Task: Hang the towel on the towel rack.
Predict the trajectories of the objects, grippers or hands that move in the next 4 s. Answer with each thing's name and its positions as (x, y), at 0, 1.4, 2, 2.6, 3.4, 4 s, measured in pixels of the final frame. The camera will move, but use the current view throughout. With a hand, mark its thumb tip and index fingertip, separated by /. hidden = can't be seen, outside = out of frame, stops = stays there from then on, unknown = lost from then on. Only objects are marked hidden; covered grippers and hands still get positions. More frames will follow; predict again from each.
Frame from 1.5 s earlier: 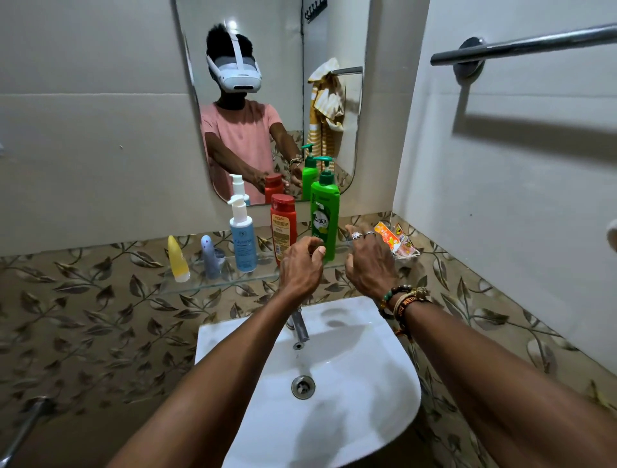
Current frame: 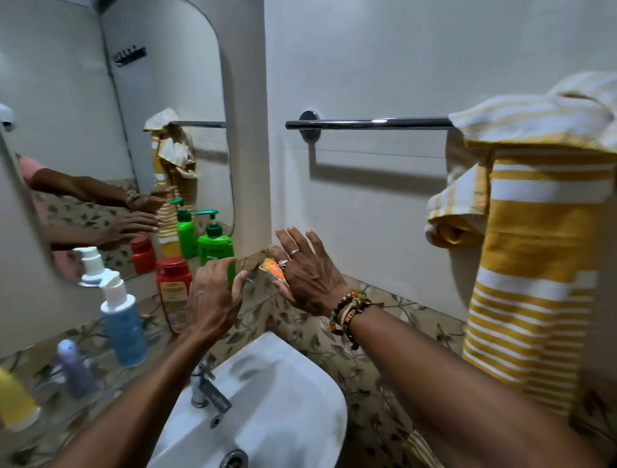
yellow and white striped towel: (535, 251) (535, 251) (535, 251) (535, 251) (535, 251) (530, 305)
left hand: (241, 274)/(232, 265) (346, 268)/(324, 247) (384, 243)/(364, 217) (454, 246)/(430, 217) (582, 199)/(514, 165) (530, 201)/(536, 198)
right hand: (279, 282)/(278, 246) (395, 269)/(380, 232) (427, 268)/(427, 219) (493, 269)/(520, 209) outside (591, 229)/(591, 224)

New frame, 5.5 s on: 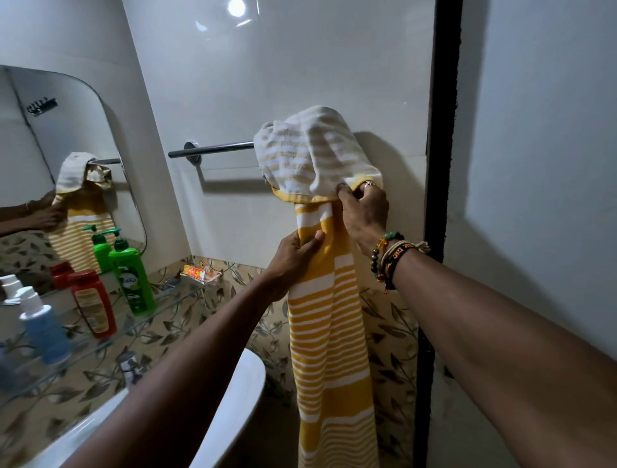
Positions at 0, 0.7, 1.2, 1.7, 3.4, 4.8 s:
yellow and white striped towel: (328, 270) (320, 266) (313, 334) (306, 353) (364, 361) (336, 360)
left hand: (321, 230)/(324, 235) (324, 274)/(327, 276) (302, 277)/(301, 289) (282, 274)/(278, 270) (315, 217)/(322, 217) (251, 303)/(250, 295)
right hand: (341, 180)/(344, 197) (344, 220)/(333, 212) (322, 210)/(306, 204) (328, 193)/(323, 174) (387, 184)/(388, 195) (461, 114)/(478, 117)

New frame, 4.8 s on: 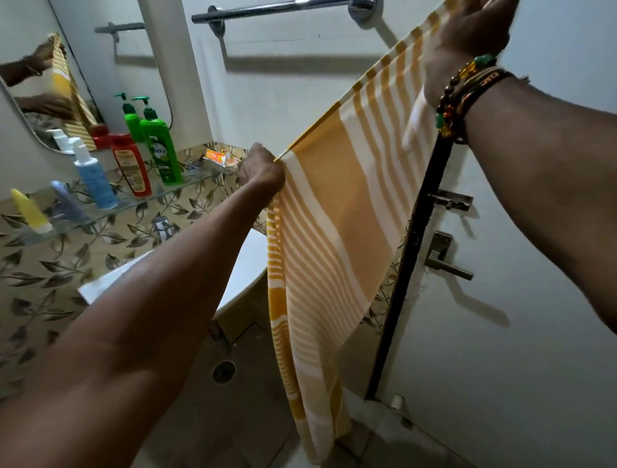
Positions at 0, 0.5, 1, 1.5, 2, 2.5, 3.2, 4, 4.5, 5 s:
yellow and white striped towel: (333, 227) (341, 243) (331, 232) (349, 227) (349, 248) (338, 232) (346, 240) (340, 247) (349, 207) (363, 227)
left hand: (267, 162)/(266, 158) (337, 113)/(338, 116) (313, 137)/(310, 126) (287, 159)/(297, 156) (332, 115)/(321, 126) (272, 175)/(280, 176) (299, 153)/(298, 140) (344, 131)/(320, 125) (248, 176)/(250, 176) (264, 170)/(264, 172)
right hand: outside (346, 135)/(360, 134) (350, 63)/(348, 68) (386, 53)/(395, 65) (337, 122)/(351, 127) (380, 57)/(395, 78) (356, 91)/(368, 109) (345, 126)/(349, 128) (403, 88)/(405, 86) unknown

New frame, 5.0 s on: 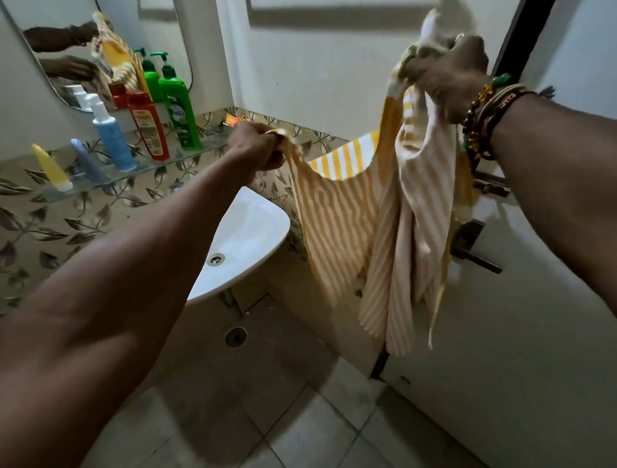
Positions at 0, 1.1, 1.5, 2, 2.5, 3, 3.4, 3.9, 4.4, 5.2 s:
yellow and white striped towel: (386, 207) (340, 252) (351, 241) (348, 246) (341, 262) (339, 255) (341, 256) (342, 253) (339, 233) (334, 207)
left hand: (281, 137)/(281, 139) (344, 101)/(343, 110) (353, 97)/(351, 106) (353, 99)/(357, 107) (348, 98)/(348, 104) (340, 103)/(340, 112) (349, 106)/(348, 111) (347, 109)/(346, 106) (353, 131)/(345, 126) (264, 130)/(267, 127)

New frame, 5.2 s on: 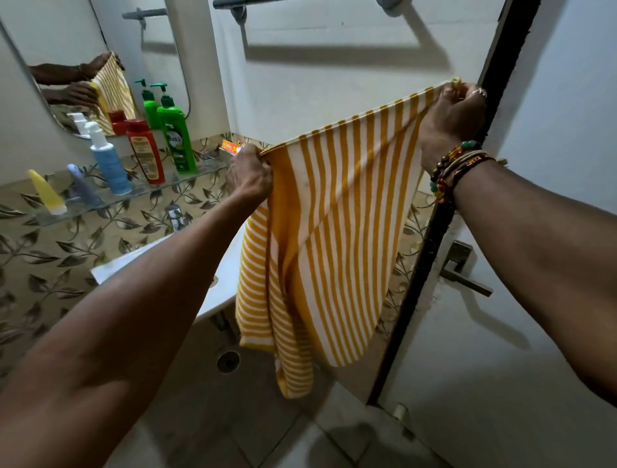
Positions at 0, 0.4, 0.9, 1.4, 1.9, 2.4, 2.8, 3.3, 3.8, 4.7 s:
yellow and white striped towel: (323, 232) (316, 234) (339, 238) (332, 248) (319, 260) (340, 275) (355, 252) (356, 242) (349, 247) (345, 262)
left hand: (255, 158)/(259, 156) (260, 158)/(259, 150) (240, 162)/(249, 158) (265, 156)/(255, 162) (290, 167)/(290, 174) (336, 162)/(334, 174) (330, 239)/(327, 230) (266, 217)/(267, 212) (252, 195)/(225, 203) (245, 197)/(247, 198)
right hand: (457, 84)/(456, 83) (466, 92)/(467, 91) (446, 82)/(445, 81) (445, 113)/(448, 118) (404, 136)/(398, 143) (338, 162)/(346, 167) (387, 118)/(398, 120) (431, 120)/(438, 125) (439, 125)/(443, 130) (431, 151)/(437, 165)

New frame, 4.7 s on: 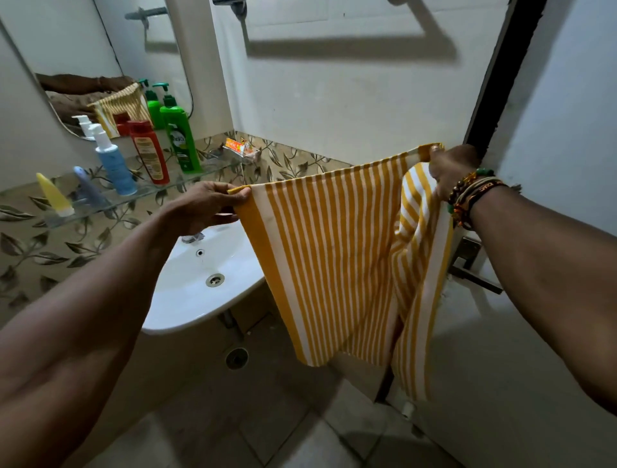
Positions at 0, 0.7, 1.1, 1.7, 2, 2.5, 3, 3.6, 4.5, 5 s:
yellow and white striped towel: (349, 261) (307, 312) (313, 296) (327, 296) (322, 309) (321, 284) (338, 260) (359, 262) (336, 268) (331, 273)
left hand: (247, 196)/(249, 197) (255, 180)/(249, 190) (292, 190)/(293, 190) (318, 194)/(326, 193) (320, 194)/(325, 196) (321, 206)/(325, 182) (333, 216)/(319, 204) (294, 258)/(293, 257) (259, 172)/(266, 174) (243, 171)/(244, 180)
right hand: (437, 145)/(444, 159) (391, 183)/(400, 181) (335, 178)/(346, 177) (325, 187)/(331, 184) (317, 203)/(323, 196) (333, 185)/(327, 175) (362, 155)/(354, 142) (401, 147)/(404, 136) (442, 180)/(448, 176) (429, 175)/(434, 168)

